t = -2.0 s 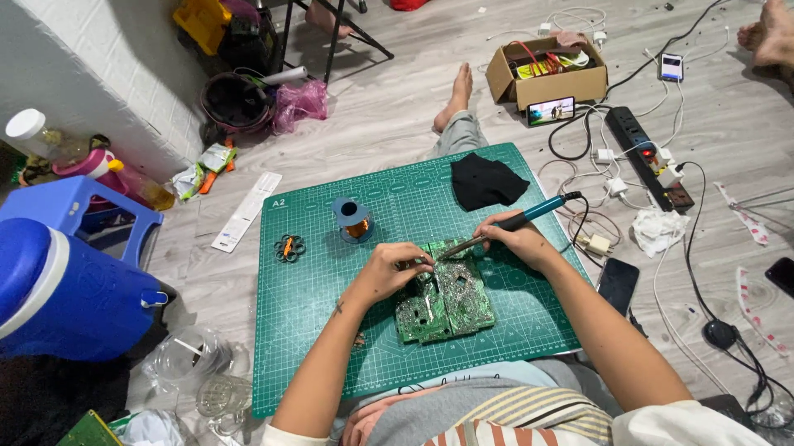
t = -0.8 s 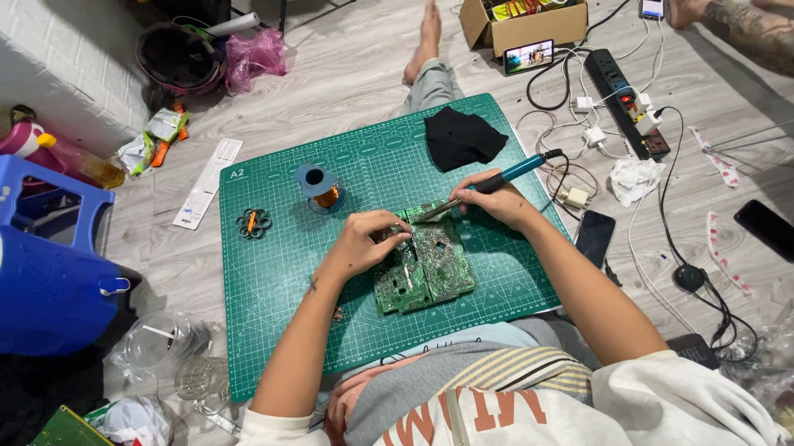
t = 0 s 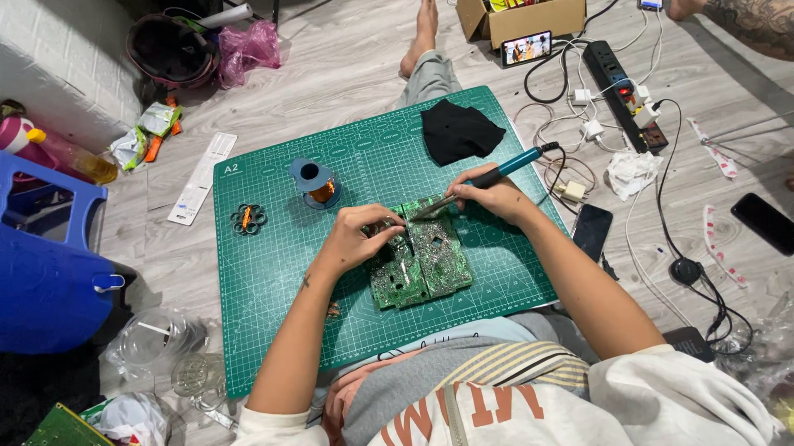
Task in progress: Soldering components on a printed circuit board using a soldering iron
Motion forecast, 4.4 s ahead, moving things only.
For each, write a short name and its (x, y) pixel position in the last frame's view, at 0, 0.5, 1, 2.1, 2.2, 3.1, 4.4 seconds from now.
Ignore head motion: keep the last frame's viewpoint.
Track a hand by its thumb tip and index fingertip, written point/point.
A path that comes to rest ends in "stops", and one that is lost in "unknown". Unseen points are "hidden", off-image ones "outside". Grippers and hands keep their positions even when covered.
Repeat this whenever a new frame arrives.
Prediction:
clear glass mug: (198, 375) (198, 375) (198, 375) (198, 375) (197, 375) (187, 372) (198, 355)

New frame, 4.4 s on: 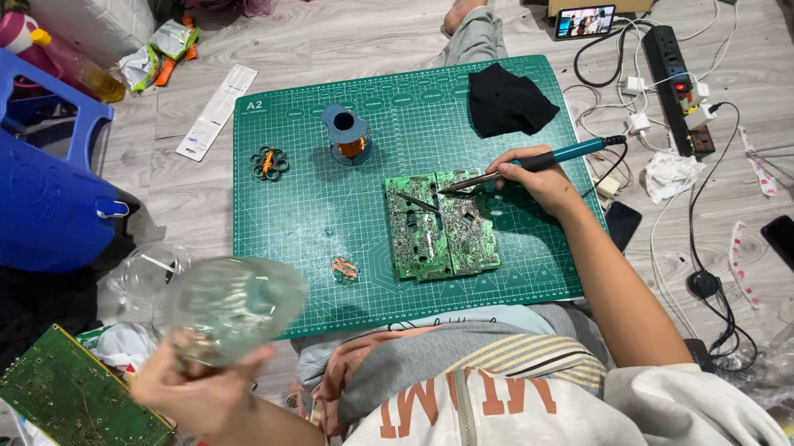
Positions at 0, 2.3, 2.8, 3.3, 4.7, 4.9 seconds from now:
clear glass mug: (233, 307) (478, 398) (473, 393) (468, 389) (164, 305) (191, 309)
left hand: (262, 343)/(220, 336) (413, 437)/(384, 445) (384, 445)/outside (380, 442)/outside (195, 297)/(174, 340) (213, 299)/(202, 337)

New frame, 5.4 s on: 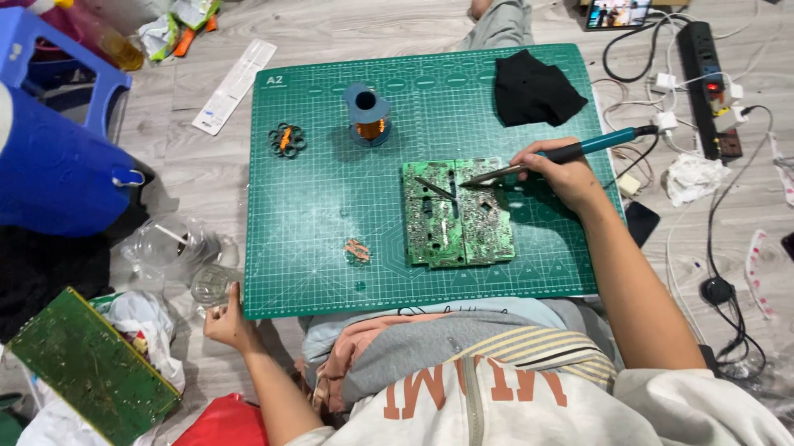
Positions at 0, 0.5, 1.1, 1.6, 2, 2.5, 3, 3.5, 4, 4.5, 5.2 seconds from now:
metal tweezers: (434, 188) (434, 188) (434, 188) (434, 188) (438, 192) (444, 186) (423, 164) (424, 163) (436, 166) (430, 173) (430, 176)
left hand: (237, 280)/(227, 313) (228, 294)/(224, 316) (357, 173)/(359, 183) (425, 195)/(427, 176) (428, 191)/(433, 185) (443, 183)/(452, 181) (420, 152)/(430, 145) (418, 148)/(433, 143) (433, 166)/(443, 160) (418, 179)/(434, 171) (431, 178)/(435, 171)

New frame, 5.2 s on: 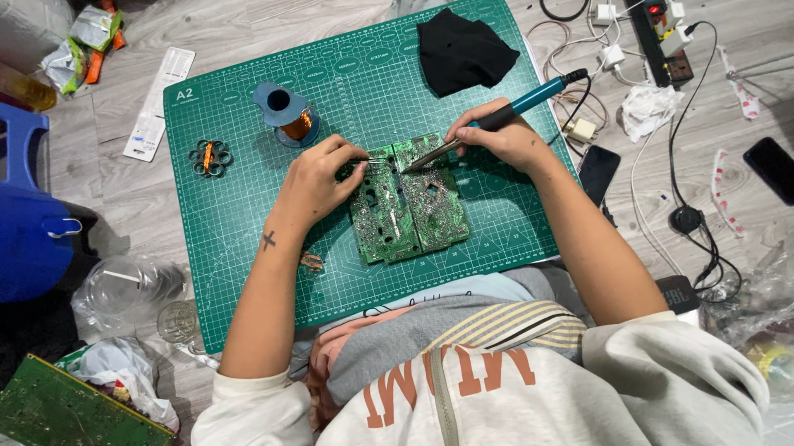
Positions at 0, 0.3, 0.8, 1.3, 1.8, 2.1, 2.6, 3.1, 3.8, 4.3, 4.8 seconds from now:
teal soldering iron: (495, 119) (495, 119) (495, 119) (495, 118) (495, 118) (494, 119) (493, 120) (495, 118) (501, 167) (499, 193) (493, 196)
right hand: (457, 134)/(446, 135) (457, 131)/(446, 136) (457, 133)/(446, 136) (455, 133)/(446, 138) (456, 131)/(446, 137) (457, 131)/(448, 136) (456, 131)/(447, 135) (456, 131)/(446, 135) (470, 170)/(455, 168) (471, 186)/(458, 162) (469, 188)/(454, 175)

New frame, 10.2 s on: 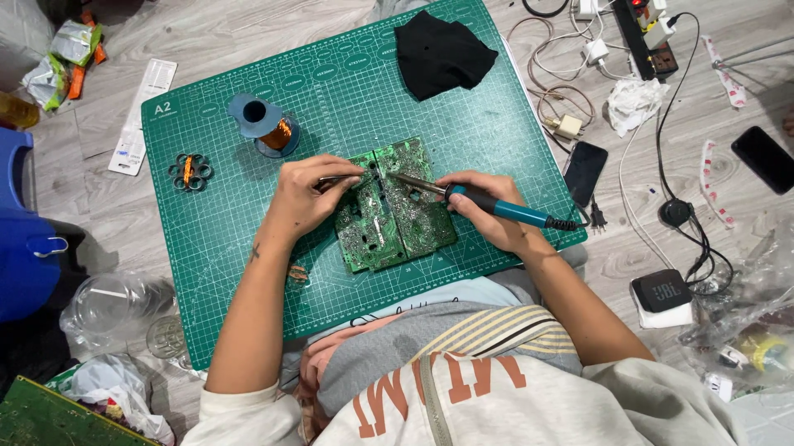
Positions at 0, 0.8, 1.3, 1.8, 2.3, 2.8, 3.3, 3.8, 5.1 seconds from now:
teal soldering iron: (480, 199) (474, 200) (472, 200) (482, 198) (509, 204) (516, 218) stops
metal tweezers: (344, 177) (349, 177) (349, 177) (350, 180) (345, 183) (354, 186) (356, 186) (357, 186) (357, 180)
right hand: (456, 195)/(441, 184) (450, 196)/(435, 185) (447, 196)/(434, 183) (453, 189)/(438, 182) (480, 196)/(460, 191) (492, 213)/(473, 211) (487, 213)/(468, 212) stops

